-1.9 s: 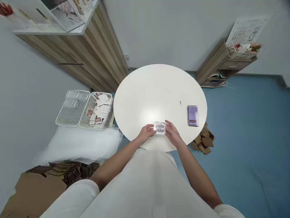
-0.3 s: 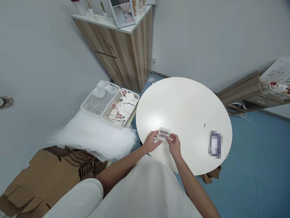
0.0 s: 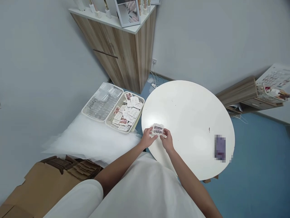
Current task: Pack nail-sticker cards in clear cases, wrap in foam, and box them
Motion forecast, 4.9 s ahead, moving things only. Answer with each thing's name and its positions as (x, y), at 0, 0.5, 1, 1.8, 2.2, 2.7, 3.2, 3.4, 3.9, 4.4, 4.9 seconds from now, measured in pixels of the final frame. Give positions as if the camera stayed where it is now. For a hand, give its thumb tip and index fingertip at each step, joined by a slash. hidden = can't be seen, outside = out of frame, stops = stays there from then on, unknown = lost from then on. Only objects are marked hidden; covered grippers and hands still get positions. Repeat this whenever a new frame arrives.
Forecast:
clear case with nail-sticker card: (158, 130) (150, 125) (150, 120) stops
left hand: (157, 136)/(153, 128) (150, 129)/(148, 125) (149, 126)/(145, 119) (149, 129)/(145, 119) (149, 129)/(143, 120) (144, 153)/(142, 147) (119, 165)/(116, 158) (111, 163)/(105, 154) (98, 143)/(99, 142) (110, 137)/(113, 138) (105, 143)/(107, 141)
right hand: (161, 136)/(163, 130) (152, 131)/(152, 126) (149, 127)/(153, 121) (150, 129)/(155, 121) (153, 138)/(156, 130) (152, 157)/(149, 152) (131, 158)/(129, 154) (123, 155)/(122, 150) (111, 153)/(110, 141) (114, 145)/(109, 140) (110, 146)/(105, 145)

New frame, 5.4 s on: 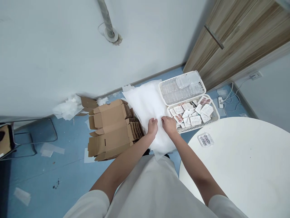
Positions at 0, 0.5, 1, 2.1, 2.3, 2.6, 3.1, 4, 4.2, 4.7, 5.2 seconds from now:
white foam wrapping sheet: (151, 112) (149, 113) (154, 116) (229, 183) (222, 180) (222, 186) (222, 185) (222, 188) stops
left hand: (156, 120)/(155, 119) (155, 123)/(154, 121) (165, 131)/(159, 124) (210, 176)/(212, 166) (204, 172)/(208, 164) (205, 175)/(211, 169) (197, 180)/(204, 181) (197, 186)/(206, 187) (197, 185)/(206, 185) (196, 145)/(199, 136) (197, 143)/(200, 135)
right hand: (164, 120)/(162, 121) (162, 124)/(158, 119) (183, 139)/(186, 129) outside/(229, 216) (211, 212)/(216, 205) (208, 212)/(216, 208) (207, 205)/(212, 198) (208, 210)/(214, 204) (211, 209)/(217, 202) (201, 168)/(205, 161) (201, 151)/(206, 146)

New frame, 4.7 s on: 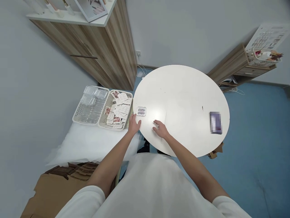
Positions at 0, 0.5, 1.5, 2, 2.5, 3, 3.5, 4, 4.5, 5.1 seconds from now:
clear case with nail-sticker card: (141, 111) (142, 111) (177, 129) (179, 131) stops
left hand: (140, 121)/(137, 114) (140, 118)/(138, 112) (171, 136)/(173, 131) (173, 138)/(174, 132) (172, 138)/(174, 133) (171, 144)/(172, 139) (167, 141)/(170, 140) (166, 133)/(167, 131) (166, 131)/(168, 126) (172, 138)/(174, 132)
right hand: (154, 128)/(154, 121) (143, 121)/(145, 114) (181, 141)/(179, 133) (182, 142)/(180, 134) (182, 142)/(180, 134) (180, 150)/(178, 145) (182, 145)/(180, 143) (189, 137)/(187, 139) (188, 136)/(185, 132) (180, 139)/(179, 132)

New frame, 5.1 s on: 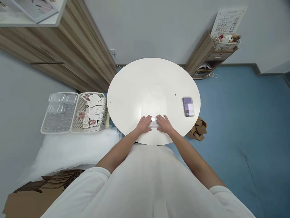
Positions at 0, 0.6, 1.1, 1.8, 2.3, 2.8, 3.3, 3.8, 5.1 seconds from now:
clear case with nail-sticker card: (154, 122) (154, 132) hidden hidden hidden hidden hidden hidden hidden
white foam wrapping sheet: (154, 110) (155, 119) (155, 117) (155, 117) (155, 118) (155, 120) (154, 120) (154, 119) (156, 121)
left hand: (150, 129)/(151, 123) (152, 136)/(152, 132) (151, 126)/(150, 126) (147, 122)/(145, 125) (153, 129)/(156, 120) (153, 132)/(155, 122) (153, 127)/(153, 125) (145, 120)/(143, 122) (152, 126)/(153, 120)
right hand: (158, 129)/(156, 122) (158, 136)/(157, 131) (160, 124)/(159, 124) (161, 121)/(160, 121) (162, 121)/(160, 122) (158, 132)/(157, 126) (158, 127)/(157, 126) (162, 119)/(162, 118) (164, 126)/(169, 121)

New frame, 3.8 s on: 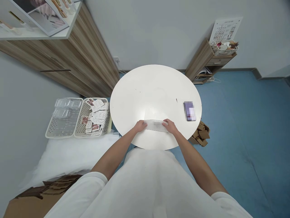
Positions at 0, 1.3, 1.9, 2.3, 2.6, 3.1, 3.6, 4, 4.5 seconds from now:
white foam wrapping sheet: (155, 124) (158, 126) (157, 126) (157, 128) (156, 127) (155, 127) (150, 128) stops
left hand: (146, 125)/(145, 127) (154, 131)/(155, 125) (155, 134)/(158, 128) (157, 139)/(159, 132) (158, 138)/(159, 129) (157, 141)/(160, 135) (144, 134)/(140, 129) (146, 131)/(143, 130) (145, 132)/(143, 131)
right hand: (163, 124)/(163, 123) (166, 131)/(171, 126) (165, 130)/(168, 127) (168, 130)/(169, 128) (162, 129)/(161, 128) (162, 133)/(161, 127) (156, 135)/(155, 127) stops

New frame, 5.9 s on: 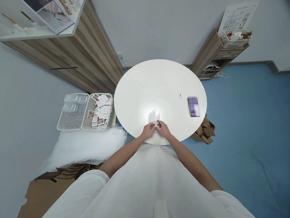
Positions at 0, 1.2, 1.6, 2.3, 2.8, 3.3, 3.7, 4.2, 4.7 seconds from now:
white foam wrapping sheet: (154, 121) (154, 123) (154, 129) (155, 122) (155, 121) (151, 119) (131, 112) (123, 106) (123, 106)
left hand: (155, 128)/(156, 126) (155, 136)/(155, 124) (150, 137)/(155, 129) (150, 125)/(149, 121) (152, 124)/(151, 120) (148, 124)/(146, 120) (128, 120)/(126, 114) (121, 115)/(119, 108) (121, 118)/(115, 110)
right hand: (157, 128)/(156, 121) (158, 131)/(154, 124) (157, 138)/(154, 129) (156, 123)/(157, 119) (158, 128)/(158, 122) (155, 125)/(155, 120) (133, 118)/(134, 113) (123, 114)/(126, 107) (130, 121)/(132, 113)

